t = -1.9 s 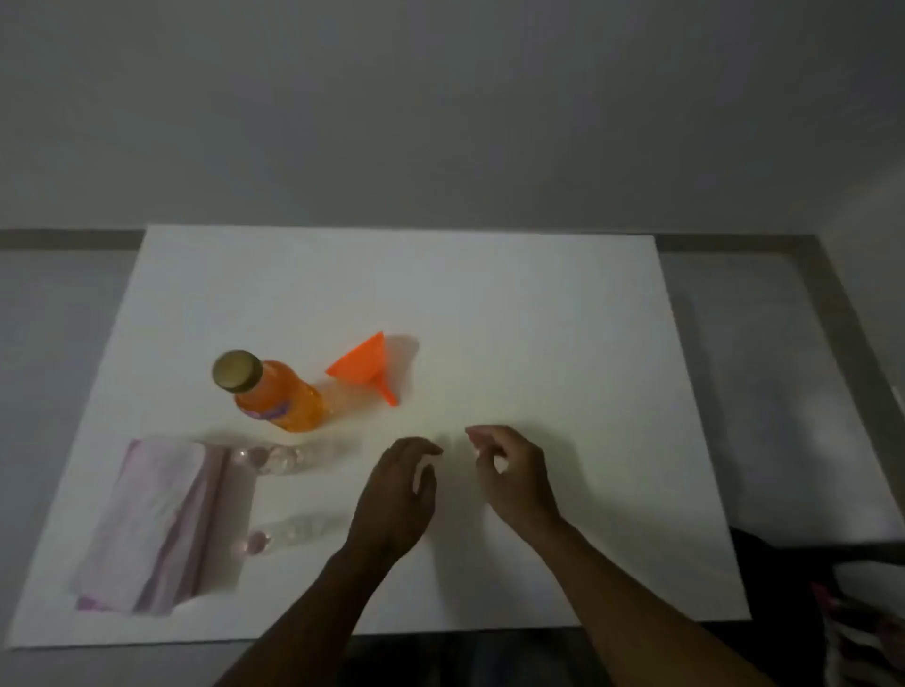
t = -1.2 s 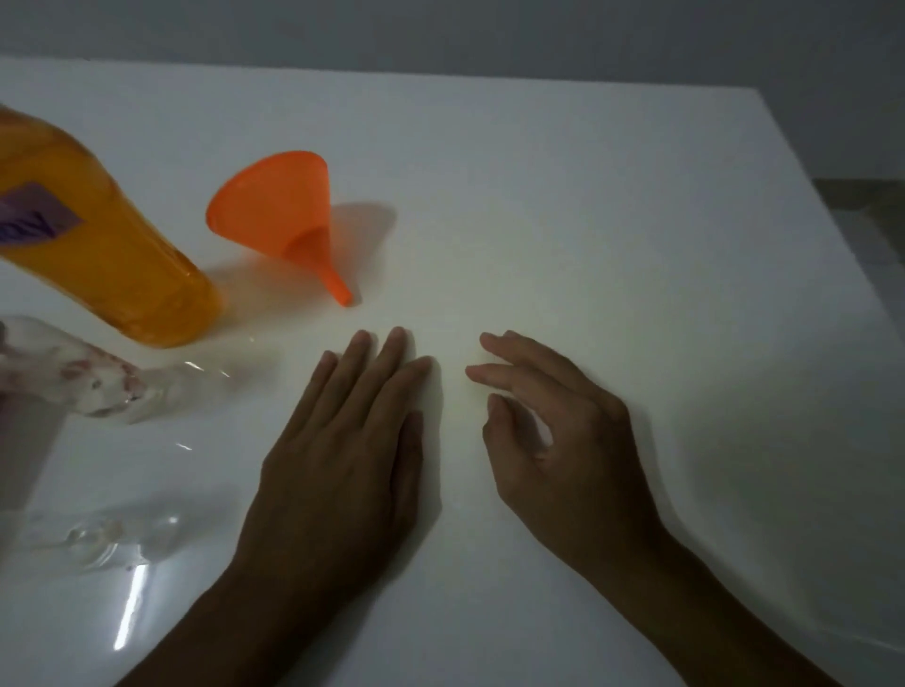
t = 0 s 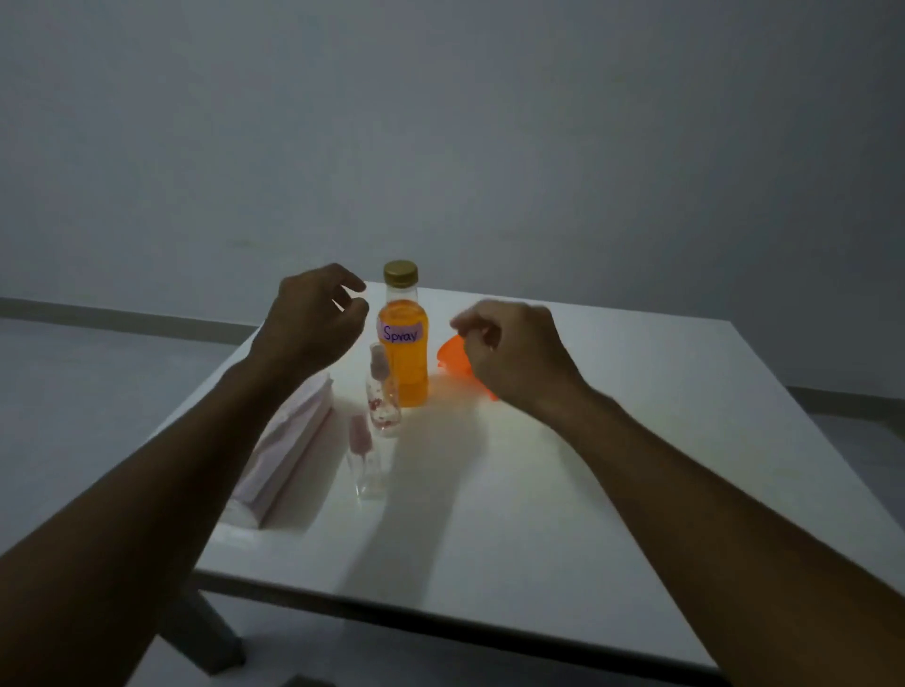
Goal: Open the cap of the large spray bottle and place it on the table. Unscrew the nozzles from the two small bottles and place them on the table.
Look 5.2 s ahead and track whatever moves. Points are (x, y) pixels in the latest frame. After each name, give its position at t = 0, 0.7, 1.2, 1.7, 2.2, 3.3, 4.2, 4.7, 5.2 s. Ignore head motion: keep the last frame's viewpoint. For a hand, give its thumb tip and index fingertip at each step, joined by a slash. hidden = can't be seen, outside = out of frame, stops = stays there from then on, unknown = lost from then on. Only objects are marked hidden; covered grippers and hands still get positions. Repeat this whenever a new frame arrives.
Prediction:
gold metal bottle cap: (400, 272) (397, 272) (400, 271) (402, 270) (408, 245) (448, 404) stops
small clear bottle with red floral print: (383, 407) (383, 407) (383, 407) (383, 407) (383, 407) (383, 407) (537, 434) (584, 460) (588, 459)
pale pink spray nozzle with tube: (379, 361) (379, 361) (379, 361) (379, 361) (379, 361) (379, 361) (589, 419) (641, 456) (650, 457)
left hand: (358, 304)/(363, 288) (403, 359)/(411, 331) (403, 360)/(410, 330) (406, 359)/(413, 326) (405, 362)/(412, 328) (354, 398)/(370, 372) (564, 459)/(545, 416) (590, 434)/(596, 468) (600, 459)/(597, 447)
right hand: (468, 324)/(449, 314) (377, 278)/(408, 285) (380, 278)/(387, 263) (422, 289)/(372, 269) (407, 268)/(396, 247) (464, 441)/(461, 415) (620, 419)/(598, 415) (624, 465)/(620, 445) (634, 464)/(631, 431)

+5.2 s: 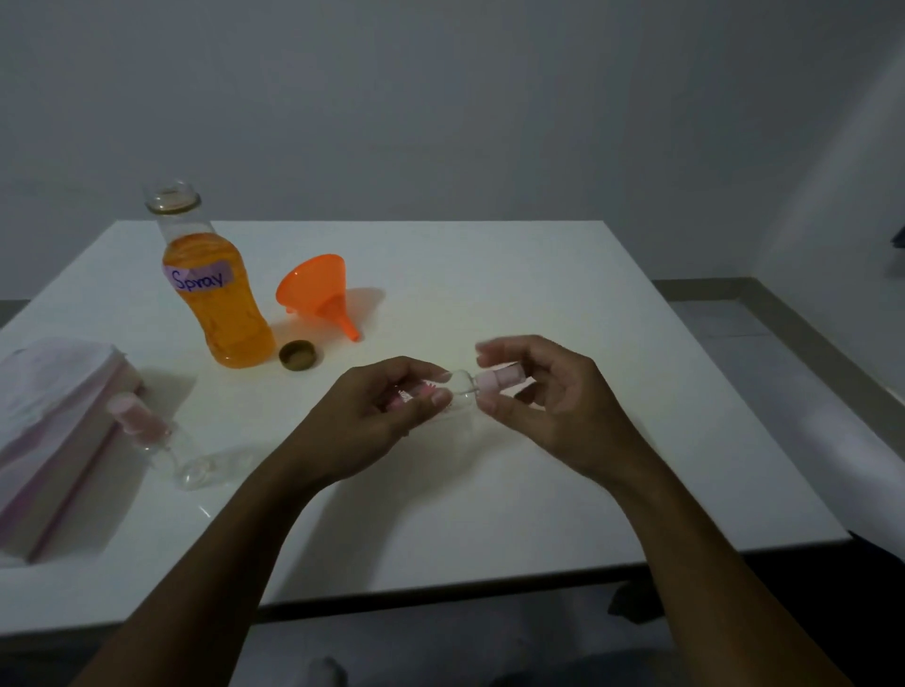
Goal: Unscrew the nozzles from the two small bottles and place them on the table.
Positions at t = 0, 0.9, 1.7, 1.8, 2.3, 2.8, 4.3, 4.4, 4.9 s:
small clear bottle with red floral print: (436, 392) (450, 394) (609, 383) stops
pale pink spray nozzle with tube: (499, 378) (546, 387) (665, 370) (665, 367) (659, 361) stops
small plain clear bottle: (177, 456) (177, 456) (177, 456) (177, 456) (177, 456) (177, 456) (392, 419) stops
pink spray nozzle with tube: (137, 418) (137, 418) (137, 418) (137, 418) (137, 418) (137, 418) (465, 402) (466, 401) (456, 404)
left hand: (444, 391)/(449, 376) (446, 391)/(453, 383) (617, 403)/(599, 370) (620, 403)/(602, 367) (600, 443)/(574, 366) (348, 484)/(349, 448) (416, 420)/(421, 389) (421, 429)/(416, 383) (419, 435)/(408, 384)
right hand: (481, 390)/(481, 352) (525, 406)/(525, 385) (658, 377)/(665, 358) (657, 375)/(663, 358) (667, 395)/(696, 358) (546, 443)/(532, 434) (445, 421)/(445, 388) (450, 412)/(455, 363) (447, 393)/(446, 372)

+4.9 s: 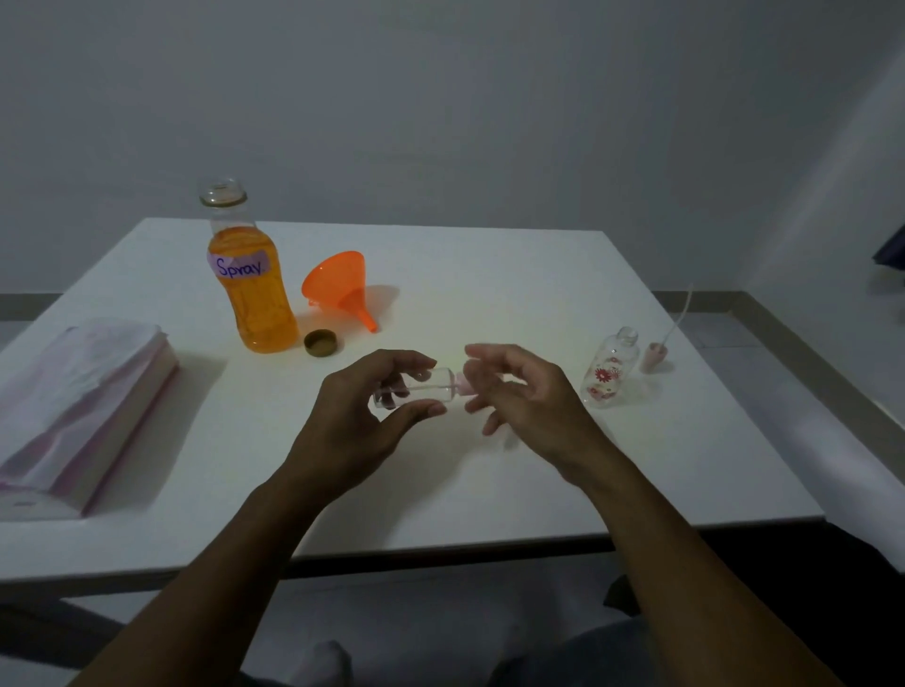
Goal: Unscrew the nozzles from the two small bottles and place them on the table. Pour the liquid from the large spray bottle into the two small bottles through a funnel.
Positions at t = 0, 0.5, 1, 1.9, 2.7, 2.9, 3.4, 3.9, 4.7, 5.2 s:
large glass bottle labelled Spray: (249, 276) (249, 276) (249, 276) (249, 276) (249, 276) (249, 276) (249, 276) (241, 272) (346, 334) (348, 324)
orange plastic funnel: (338, 285) (338, 285) (338, 285) (338, 285) (338, 285) (338, 285) (338, 285) (338, 274) (490, 254) (479, 279)
small plain clear bottle: (414, 390) (424, 389) (424, 394) (463, 365) (469, 372) stops
pink spray nozzle with tube: (472, 382) (489, 377) (496, 382) (504, 350) stops
left hand: (441, 406)/(430, 363) (449, 405)/(437, 357) (449, 409)/(434, 363) (476, 378)/(462, 352) (431, 407)/(418, 355) (330, 364)/(315, 331) (290, 284)/(223, 263) (272, 273)/(229, 257) (373, 360)/(342, 314) (373, 350)/(340, 304)
right hand: (466, 371)/(463, 355) (474, 396)/(472, 356) (480, 392)/(476, 369) (508, 341)/(504, 336) (516, 422)/(510, 394) (447, 449)/(433, 430) (323, 287)/(372, 258) (297, 250)/(368, 238) (477, 272)/(529, 222) (470, 300)/(513, 246)

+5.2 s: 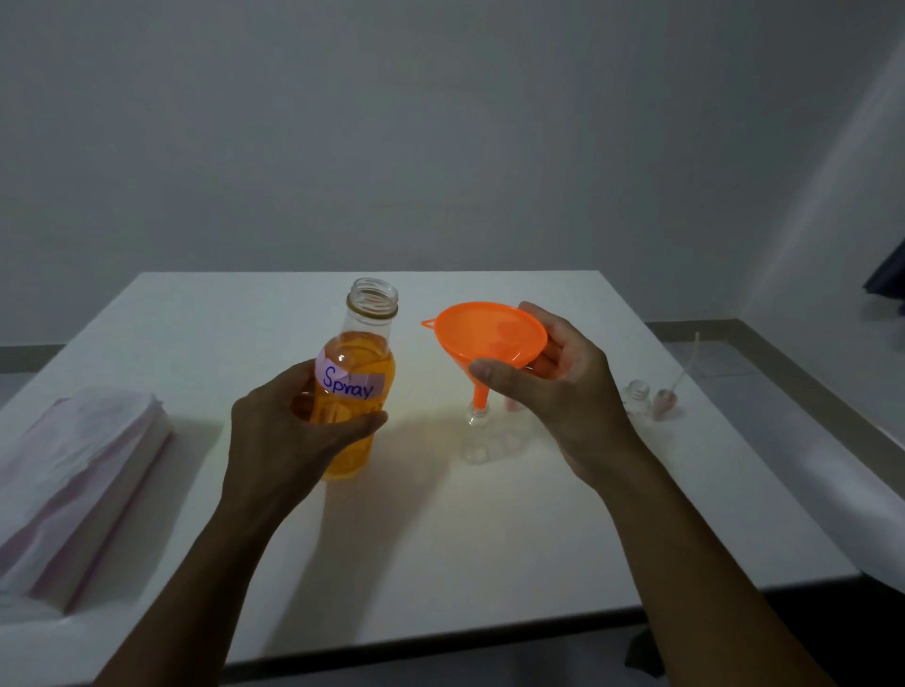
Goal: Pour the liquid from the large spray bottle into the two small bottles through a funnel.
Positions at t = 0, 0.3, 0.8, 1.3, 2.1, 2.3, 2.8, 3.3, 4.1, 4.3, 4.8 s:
large glass bottle labelled Spray: (352, 387) (350, 362) (357, 338) (363, 333) (366, 326) (368, 326) (368, 327) (367, 330) (366, 326) (369, 323) (480, 317)
orange plastic funnel: (488, 340) (485, 349) (485, 349) (491, 352) (491, 348) (489, 349) (490, 348) (491, 342) (498, 330) (505, 323) (696, 296)
left hand: (380, 416)/(344, 367) (370, 408)/(342, 329) (344, 385)/(354, 300) (338, 368)/(359, 285) (336, 358)/(361, 276) (338, 356)/(366, 278) (339, 361)/(365, 277) (362, 380)/(364, 306) (374, 378)/(361, 304) (381, 374)/(367, 298) (492, 367)/(475, 287)
right hand: (481, 367)/(520, 303) (471, 389)/(515, 311) (476, 388)/(514, 310) (476, 389)/(517, 315) (479, 386)/(517, 313) (477, 386)/(513, 313) (482, 386)/(516, 310) (488, 371)/(521, 299) (496, 359)/(531, 289) (510, 349)/(543, 280) (699, 314)/(723, 267)

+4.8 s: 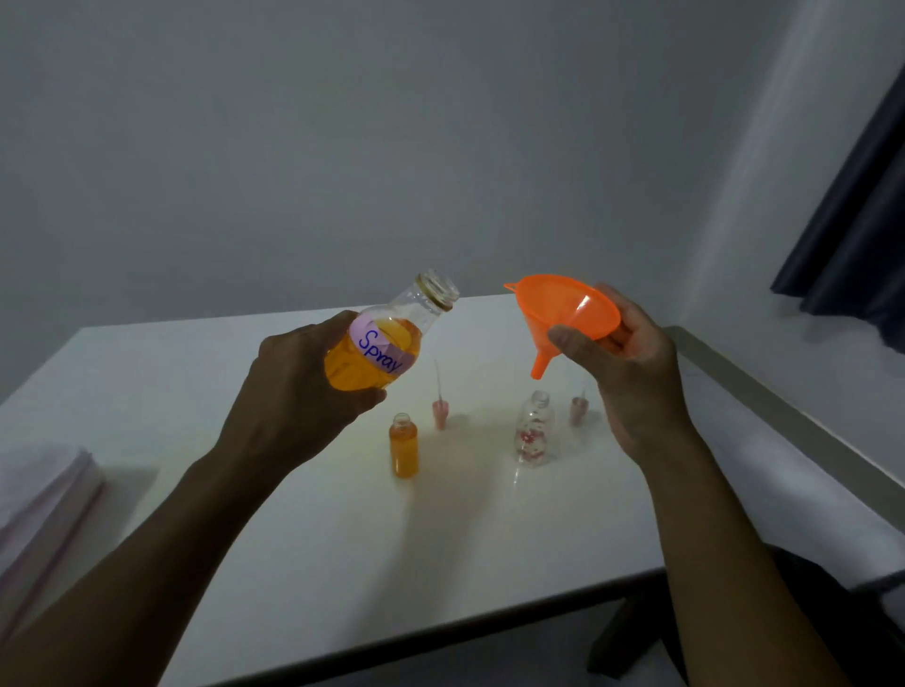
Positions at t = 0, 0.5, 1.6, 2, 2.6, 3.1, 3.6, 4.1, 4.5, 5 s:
large glass bottle labelled Spray: (378, 347) (428, 335) (444, 337) (442, 334) stops
orange plastic funnel: (561, 314) (573, 333) (547, 356) stops
left hand: (391, 390)/(371, 321) (441, 379)/(424, 311) (420, 361)/(440, 305) (418, 359)/(438, 297) (417, 356)/(438, 294) stops
right hand: (554, 330)/(589, 287) (570, 353)/(598, 305) (540, 384)/(570, 321) (540, 380)/(569, 319) stops

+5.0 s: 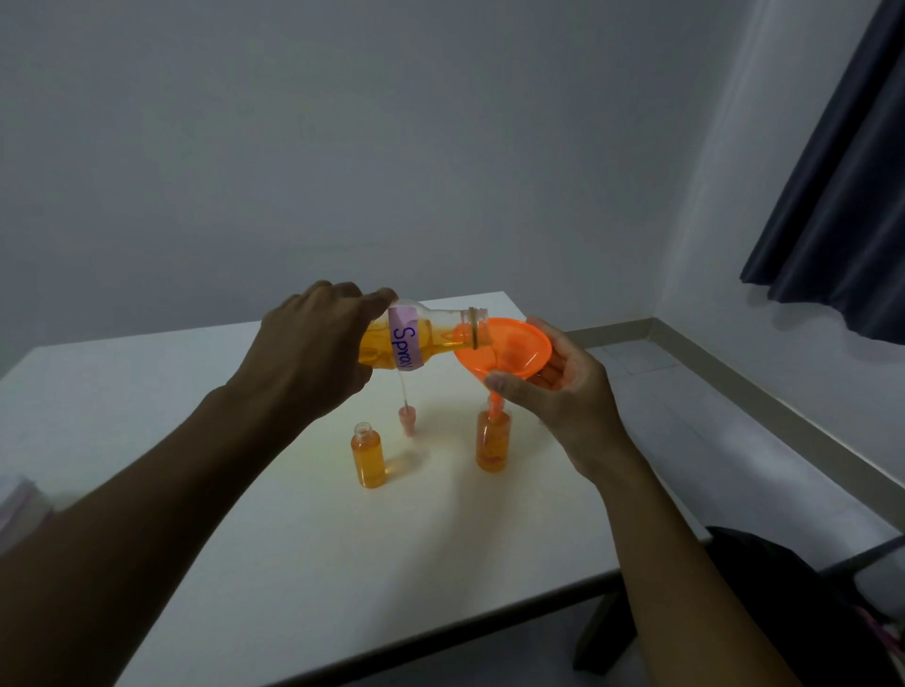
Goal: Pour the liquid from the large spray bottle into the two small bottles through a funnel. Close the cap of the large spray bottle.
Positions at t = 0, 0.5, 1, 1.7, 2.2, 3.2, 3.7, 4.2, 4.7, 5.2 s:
large glass bottle labelled Spray: (400, 336) (398, 336) (397, 337) (389, 340) (338, 360) (107, 397) (118, 404) (127, 402) (125, 404) (134, 408)
gold metal bottle cap: hidden hidden hidden hidden hidden (203, 454) (203, 454) (201, 452) (144, 334) (79, 324)
orange plastic funnel: (503, 354) (503, 353) (502, 354) (501, 340) (508, 330) (214, 383) (217, 396) (186, 402) stops
left hand: (370, 361)/(390, 295) (374, 361)/(389, 295) (374, 363)/(391, 298) (390, 386)/(380, 320) (352, 398)/(327, 332) (138, 399)/(79, 373) (151, 410)/(89, 382) (153, 436)/(122, 417) (150, 437)/(130, 418) (151, 439)/(136, 421)
right hand: (495, 377)/(528, 318) (493, 377)/(529, 316) (493, 377)/(527, 318) (496, 359)/(534, 302) (500, 347)/(540, 300) (176, 364)/(246, 341) (177, 389)/(246, 352) (188, 452)/(209, 426) (114, 336)/(132, 322) (114, 339)/(45, 313)

